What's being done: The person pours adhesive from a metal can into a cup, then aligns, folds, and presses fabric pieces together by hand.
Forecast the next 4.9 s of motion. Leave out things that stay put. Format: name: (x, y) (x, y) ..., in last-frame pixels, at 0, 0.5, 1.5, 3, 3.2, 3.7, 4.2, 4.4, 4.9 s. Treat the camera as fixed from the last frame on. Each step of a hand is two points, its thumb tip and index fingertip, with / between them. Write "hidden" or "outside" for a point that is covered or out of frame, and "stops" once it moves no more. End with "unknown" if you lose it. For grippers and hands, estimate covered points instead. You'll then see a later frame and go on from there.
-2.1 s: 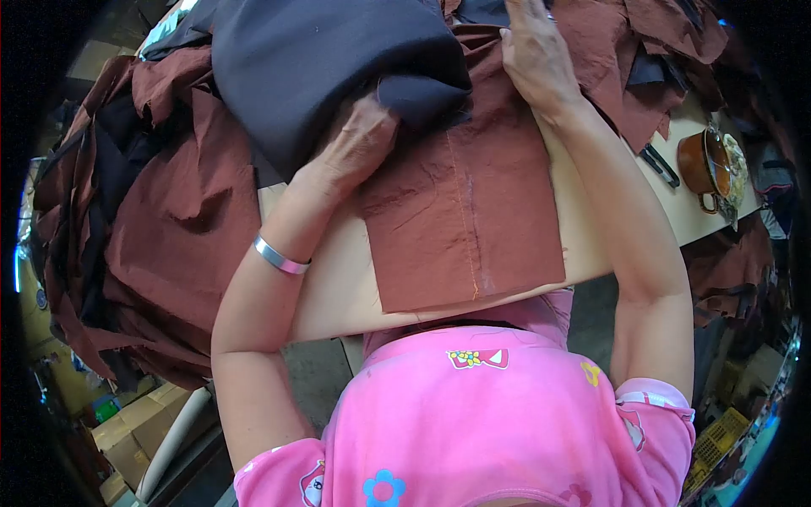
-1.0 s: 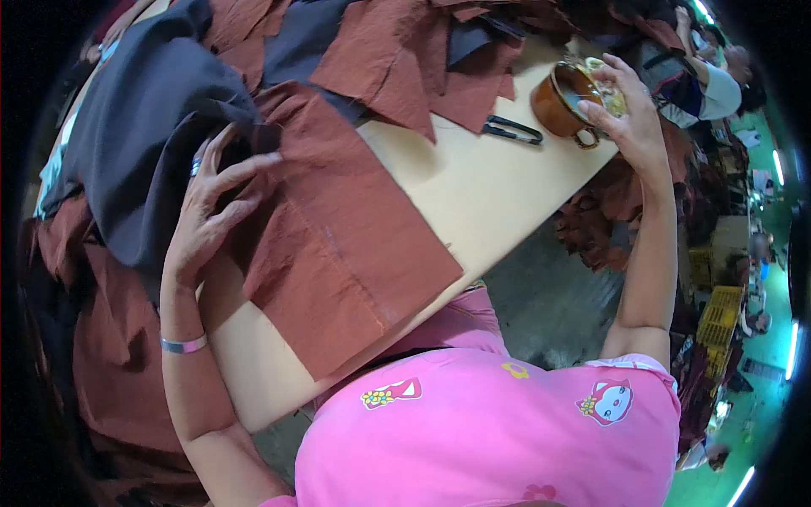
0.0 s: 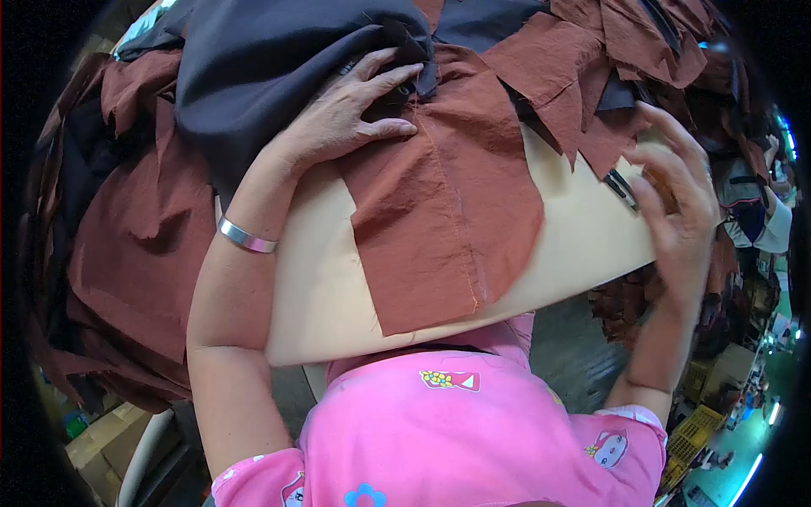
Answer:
navy and rust-brown sewn fabric piece: (367, 95) (345, 89) (320, 56) (331, 61) (331, 59) (328, 62) (332, 57) (335, 55) (320, 49)
left hand: (414, 134)/(421, 67) (398, 119)/(411, 61) (398, 124)/(416, 62) (388, 115)/(406, 58) (386, 111)/(405, 54) (387, 109)/(407, 54) (387, 111)/(403, 54) stops
right hand: (638, 176)/(636, 158) (447, 111)/(423, 98) (449, 126)/(424, 112) (463, 173)/(430, 162) (458, 165)/(428, 152) (463, 206)/(433, 184) (473, 246)/(433, 224) (484, 254)/(454, 235) (473, 218)/(446, 176)

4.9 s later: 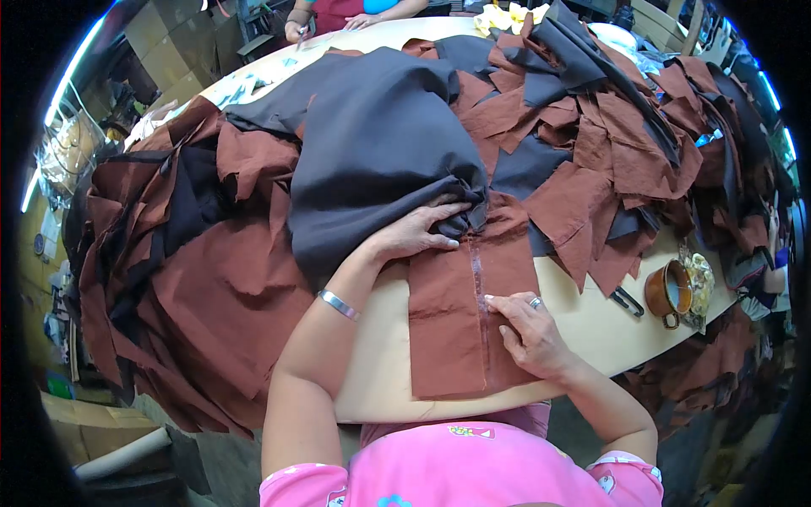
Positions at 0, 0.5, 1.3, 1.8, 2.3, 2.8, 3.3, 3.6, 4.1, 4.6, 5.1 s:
navy and rust-brown sewn fabric piece: (412, 190) (412, 183) (412, 185) (432, 194) (424, 195) (407, 189) (409, 190) (410, 189) (419, 198) (426, 215) (425, 203)
left hand: (456, 251)/(471, 203) (457, 251)/(472, 203) (457, 248)/(472, 204) (456, 248)/(470, 204) (456, 246)/(470, 203) (456, 243)/(472, 204) (453, 243)/(473, 205) (452, 234)/(472, 205) (450, 236)/(470, 203) stops
right hand: (507, 327)/(491, 298) (596, 300)/(596, 268) (699, 287)/(686, 285) (697, 284)/(679, 284) (682, 303)/(683, 306) (503, 284)/(500, 261) (494, 274)/(490, 251) (493, 274)/(489, 252) (497, 303)/(475, 291) (494, 385)/(472, 373) (543, 370)/(527, 354)

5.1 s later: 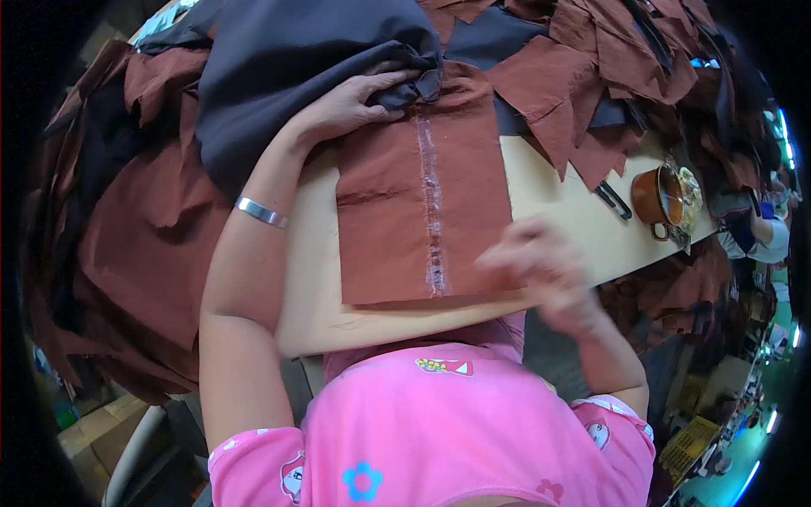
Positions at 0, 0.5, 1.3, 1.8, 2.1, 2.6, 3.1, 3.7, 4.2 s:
navy and rust-brown sewn fabric piece: (361, 76) (372, 78) (360, 115) (357, 127) (357, 132) (363, 133) (365, 131) (363, 95) (335, 70)
left hand: (397, 118)/(414, 71) (406, 136)/(417, 72) (395, 124)/(412, 72) (381, 121)/(412, 73) (381, 120)/(411, 73) (380, 122)/(410, 72) (384, 122)/(410, 73) (387, 118)/(413, 73) (385, 102)/(410, 82)
right hand: (526, 275)/(506, 254) (653, 227)/(665, 194) (441, 126)/(411, 115) (444, 151)/(414, 141) (456, 188)/(423, 182) (460, 258)/(434, 234) (465, 249)/(436, 247) (472, 299)/(457, 285) (506, 317)/(491, 295)

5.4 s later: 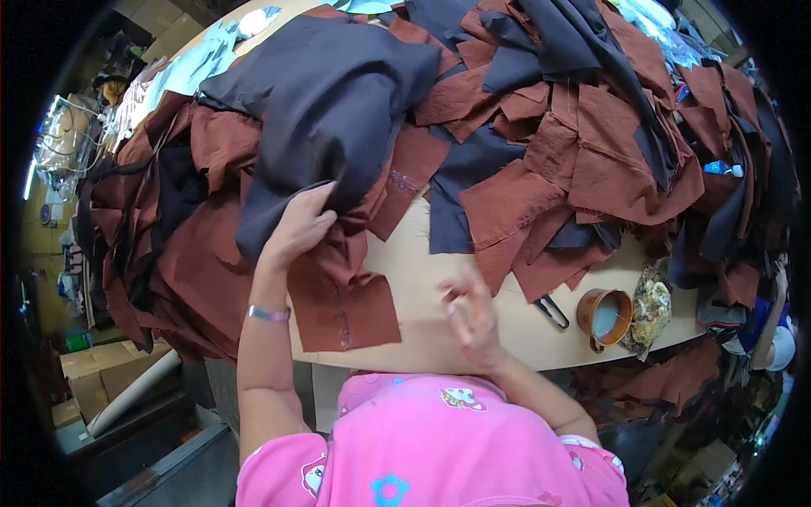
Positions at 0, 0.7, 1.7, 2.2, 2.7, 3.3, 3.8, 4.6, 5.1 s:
navy and rust-brown sewn fabric piece: (336, 158) (289, 213) (327, 226) (328, 267) (315, 242) (208, 117) (300, 79) (281, 96) (281, 96)
navy and rust-brown sewn fabric piece: (602, 70) (602, 70) (602, 70) (602, 70) (602, 70) (602, 70) (602, 70) (623, 70) (418, 238)
left hand: (326, 211)/(340, 186) (203, 303)/(218, 262) (199, 302)/(206, 284) (178, 313)/(184, 294) (194, 289)/(198, 267) (68, 176)/(70, 155) (313, 136)/(303, 104) (425, 207)/(431, 174) (333, 122)/(371, 107)
right hand: (451, 307)/(464, 262) (411, 110)/(371, 51) (487, 185)/(513, 139) (569, 216)/(561, 166) (498, 192)/(515, 161) unknown

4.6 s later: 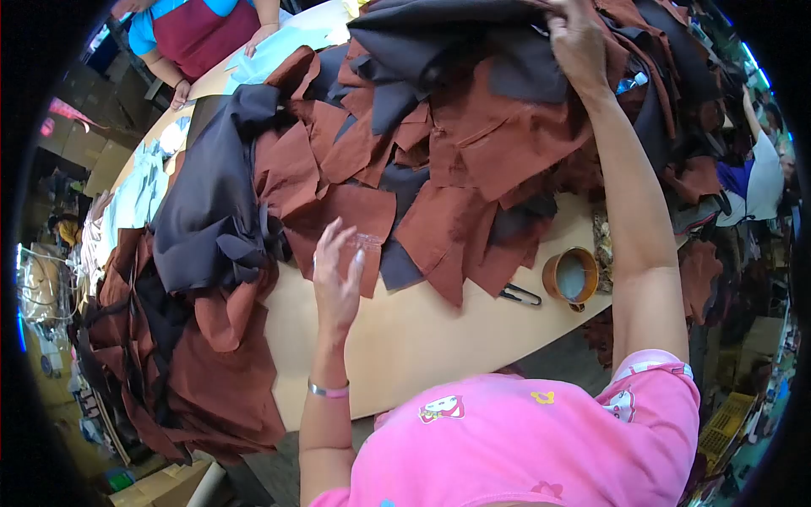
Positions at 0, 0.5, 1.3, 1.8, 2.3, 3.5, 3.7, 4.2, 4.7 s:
navy and rust-brown sewn fabric piece: (475, 57) (347, 255) (365, 326) (266, 353) (341, 286) (296, 295) (312, 298) (333, 276) (338, 284)
left hand: (361, 258)/(353, 230) (252, 230)/(275, 205) (337, 414)/(349, 355) (179, 402)/(153, 385) (317, 310)/(317, 294) (277, 286)/(275, 296) (283, 278)/(275, 272) (386, 323)/(388, 299) (361, 319)/(364, 314)
right hand: (558, 20)/outside (368, 352)/(319, 347) (376, 244)/(377, 165) (370, 334)/(373, 185) (430, 257)/(440, 213) (365, 294)/(371, 227) (385, 303)/(382, 234) (456, 279)/(464, 232) (472, 291)/(467, 251)

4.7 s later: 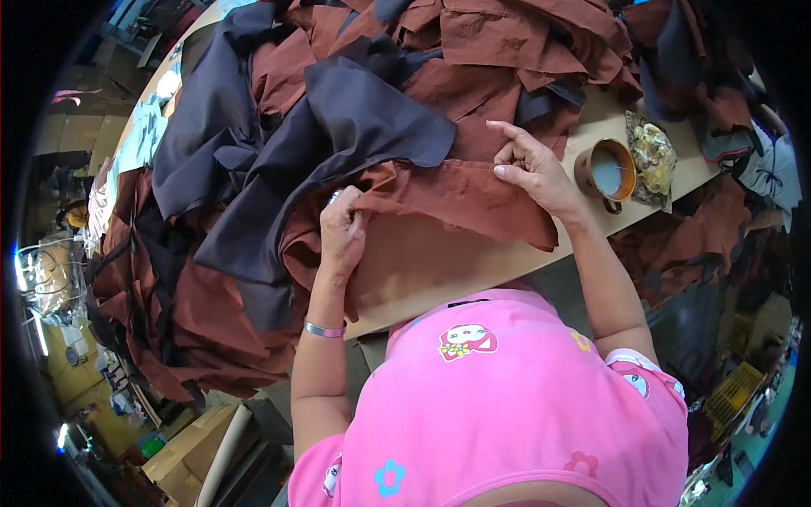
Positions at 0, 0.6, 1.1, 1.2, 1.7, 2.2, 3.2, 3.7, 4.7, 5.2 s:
navy and rust-brown sewn fabric piece: (342, 171) (341, 178) (349, 173) (345, 179) (350, 177) (344, 84) (369, 145) (354, 141) stops
left hand: (369, 207)/(372, 201) (371, 196)/(369, 194) (377, 212)/(371, 204) (379, 220)/(368, 210) (221, 256)/(227, 236) (238, 137)/(254, 105) (436, 226)/(457, 204) (392, 222)/(390, 202) (237, 252)/(232, 246) (222, 256)/(210, 246)
right hand: (497, 170)/(490, 126) (465, 222)/(475, 155) (530, 210)/(516, 178) (544, 201)/(536, 165) (534, 126)/(512, 65) (522, 105)/(489, 69) (512, 191)/(511, 147) (513, 180)/(511, 141) (501, 158)/(494, 128) (502, 159)/(495, 130)

